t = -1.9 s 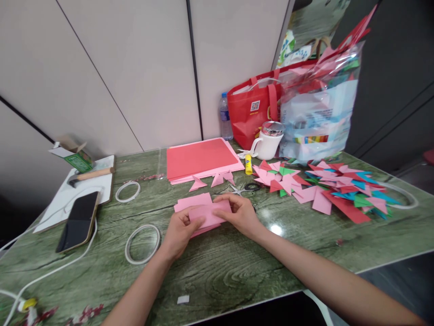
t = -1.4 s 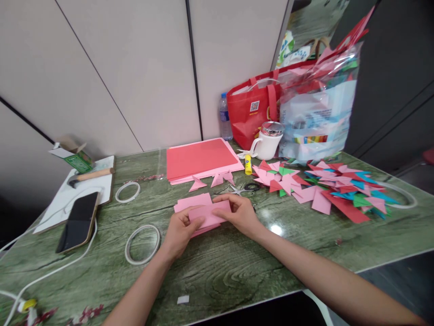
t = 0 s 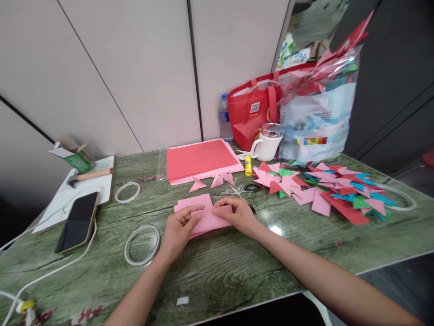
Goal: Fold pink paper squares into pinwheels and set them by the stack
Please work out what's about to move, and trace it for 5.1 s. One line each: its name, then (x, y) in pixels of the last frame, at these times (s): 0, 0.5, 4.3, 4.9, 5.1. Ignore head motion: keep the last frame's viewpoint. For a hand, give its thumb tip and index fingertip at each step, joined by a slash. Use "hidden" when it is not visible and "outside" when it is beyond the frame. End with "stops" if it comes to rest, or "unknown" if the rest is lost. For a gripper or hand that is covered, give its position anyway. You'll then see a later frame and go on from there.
pink paper square: (210, 219) (210, 219) (213, 210) (211, 212) (212, 214)
left hand: (204, 215)/(206, 207) (204, 213)/(205, 207) (197, 231)/(189, 221) (212, 216)/(207, 206) (213, 217)/(211, 211)

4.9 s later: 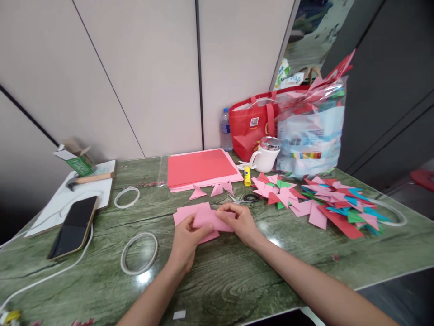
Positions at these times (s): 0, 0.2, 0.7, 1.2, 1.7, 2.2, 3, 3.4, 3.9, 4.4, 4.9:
left hand: (214, 224)/(208, 214) (215, 226)/(212, 220) (216, 227)/(213, 223) (214, 225)/(215, 221) (212, 225)/(209, 204) (212, 231)/(219, 221) (209, 226)/(213, 214) (211, 227)/(214, 216) (211, 226)/(215, 215) (206, 220)/(210, 212) (211, 226)/(210, 216)
right hand: (217, 213)/(218, 216) (216, 215)/(217, 218) (217, 215)/(218, 217) (218, 214)/(219, 216) (218, 214)/(219, 217) (217, 216)/(218, 214) (216, 227)/(217, 209) stops

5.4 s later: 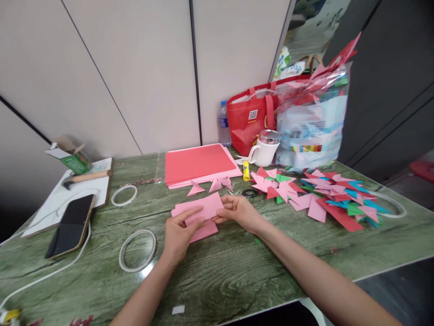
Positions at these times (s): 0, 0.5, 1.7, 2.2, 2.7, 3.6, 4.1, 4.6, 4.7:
pink paper square: (204, 208) (209, 213) (203, 206) (209, 212) (212, 217) (212, 213) (213, 207) (211, 203) (210, 203)
left hand: (206, 220)/(202, 208) (210, 224)/(209, 212) (202, 215)/(198, 198) (203, 217)/(193, 192) (201, 217)/(198, 195) (200, 215)/(201, 199) (210, 234)/(222, 224) (209, 220)/(201, 199) (209, 220)/(189, 192)
right hand: (216, 213)/(214, 206) (213, 224)/(214, 202) (222, 204)/(225, 195) (221, 195)/(213, 210) (219, 212)/(210, 214) (221, 199)/(219, 198) (224, 200)/(222, 200) (217, 211)/(213, 202) (214, 218)/(212, 202)

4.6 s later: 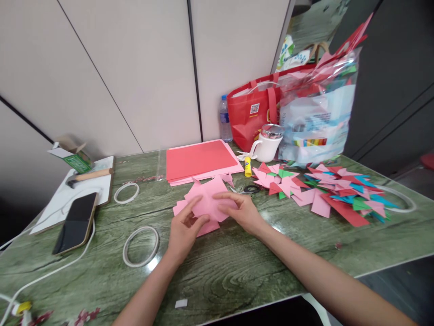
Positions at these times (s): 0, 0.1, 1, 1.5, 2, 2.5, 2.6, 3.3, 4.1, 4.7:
pink paper square: (212, 199) (211, 199) (208, 201) (208, 201) (205, 202) (206, 201) (206, 201) (206, 203) (206, 206) (207, 209)
left hand: (210, 217)/(201, 196) (209, 217)/(189, 189) (209, 216)/(206, 206) (207, 214)/(205, 204) (207, 213)/(204, 204) (206, 214)/(203, 205) (207, 214)/(203, 205) (207, 214)/(205, 207) (210, 216)/(207, 210) (205, 213)/(204, 207)
right hand: (218, 207)/(214, 198) (215, 215)/(213, 199) (210, 223)/(215, 205) (211, 220)/(217, 197) (213, 216)/(223, 199) (212, 217)/(211, 210) (211, 218)/(210, 209) (210, 218)/(212, 217) stops

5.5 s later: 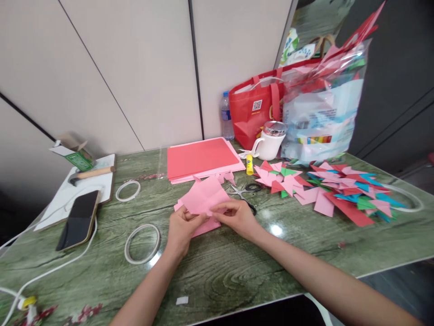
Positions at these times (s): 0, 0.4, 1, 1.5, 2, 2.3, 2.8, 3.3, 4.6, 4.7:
left hand: (209, 214)/(203, 204) (205, 208)/(198, 197) (201, 208)/(193, 202) (199, 208)/(198, 202) (203, 210)/(200, 197) (207, 212)/(204, 200) (213, 216)/(208, 202) (216, 219)/(210, 202) (214, 218)/(213, 206) (214, 218)/(212, 206)
right hand: (213, 215)/(210, 211) (215, 212)/(213, 208) (216, 208)/(214, 206) (224, 213)/(210, 211) (215, 218)/(208, 217) (212, 218)/(215, 209) (214, 213)/(224, 199) (215, 209)/(223, 204) (215, 208)/(215, 206) (216, 208)/(215, 205)

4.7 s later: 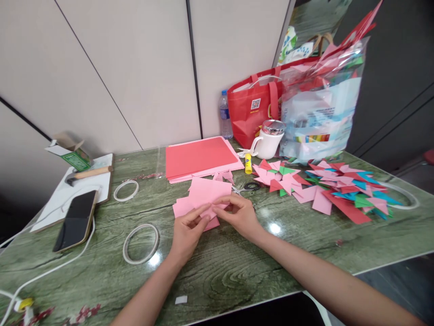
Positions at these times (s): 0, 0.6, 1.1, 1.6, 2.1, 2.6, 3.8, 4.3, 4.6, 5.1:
right hand: (214, 207)/(213, 204) (214, 207)/(213, 205) (214, 207)/(213, 205) (214, 209)/(223, 205) (213, 214)/(218, 186) (213, 212)/(216, 195) (217, 205)/(214, 198) (211, 218)/(212, 194) (215, 212)/(217, 192) (221, 199)/(220, 184)

